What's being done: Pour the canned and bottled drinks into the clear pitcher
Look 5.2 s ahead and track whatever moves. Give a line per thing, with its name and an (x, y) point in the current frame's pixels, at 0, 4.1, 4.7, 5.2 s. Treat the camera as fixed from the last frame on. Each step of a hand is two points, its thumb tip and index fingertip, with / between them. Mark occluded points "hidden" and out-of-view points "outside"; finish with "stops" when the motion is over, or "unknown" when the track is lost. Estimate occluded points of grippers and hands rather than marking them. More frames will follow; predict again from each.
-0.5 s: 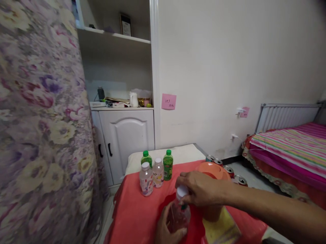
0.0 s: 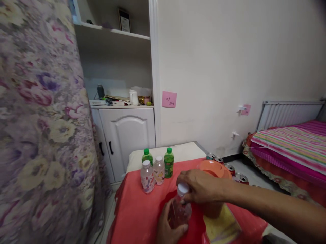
clear bottle with white cap and red label: (181, 210) (200, 156) stops
green plastic bottle: (169, 165) (169, 165) (172, 165) (174, 208)
green bottle cap: (169, 150) (169, 150) (176, 153) (178, 187)
right hand: (181, 204)/(180, 190) (169, 158)/(165, 153) (179, 157)/(176, 156) (182, 195)/(181, 192)

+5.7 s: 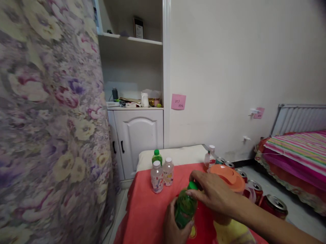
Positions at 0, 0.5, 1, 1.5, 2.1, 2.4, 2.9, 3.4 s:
green plastic bottle: (185, 208) (188, 210) (189, 213) (188, 212) (189, 214) (190, 214) (187, 209) (186, 208)
green bottle cap: (193, 186) (193, 187) (195, 189) (198, 188) (200, 191) (204, 189) (242, 239) (253, 220)
left hand: (188, 221)/(178, 198) (195, 229)/(185, 198) (196, 230)/(186, 200) (196, 228)/(186, 200) (194, 229)/(186, 201) (195, 229)/(187, 201) (193, 223)/(183, 199) (194, 219)/(182, 198)
right hand: (188, 192)/(193, 187) (192, 196)/(186, 187) (198, 200)/(189, 191) (199, 196)/(188, 187) (200, 200)/(191, 193) (204, 196)/(195, 189) (241, 229)/(235, 238) (249, 212)/(254, 224)

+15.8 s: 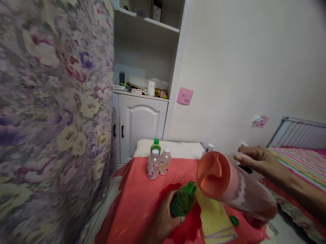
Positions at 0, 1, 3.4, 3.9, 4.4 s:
clear pitcher with orange lid: (236, 186) (236, 187) (235, 187) (235, 188) (229, 192)
right hand: (233, 155)/(249, 168) (232, 156)/(249, 168) (231, 157)/(247, 168) (231, 158)/(248, 168) (236, 160)/(250, 176)

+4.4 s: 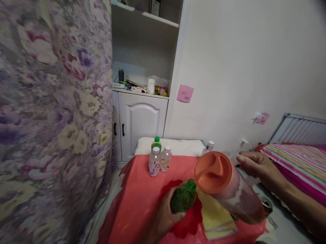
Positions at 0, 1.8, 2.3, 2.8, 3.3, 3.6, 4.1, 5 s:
green plastic bottle: (184, 197) (178, 191) (179, 191) (180, 193) (181, 195) (183, 196) stops
green bottle cap: (234, 216) (234, 216) (235, 213) (242, 220) (201, 196) (197, 191) (197, 178) (193, 179)
clear pitcher with orange lid: (229, 187) (221, 181) stops
left hand: (184, 216)/(183, 188) (182, 203)/(176, 185) (183, 203)/(176, 185) (182, 205)/(177, 185) (184, 209)/(180, 188) (185, 210)/(182, 187) (187, 211)/(184, 187) (185, 215)/(186, 188)
right hand: (236, 156)/(250, 172) (243, 181)/(238, 187) (235, 216)/(233, 208) (237, 220)/(237, 218) (201, 202)/(197, 190) (194, 195)/(194, 188) (195, 183)/(193, 176) (197, 181)/(185, 184)

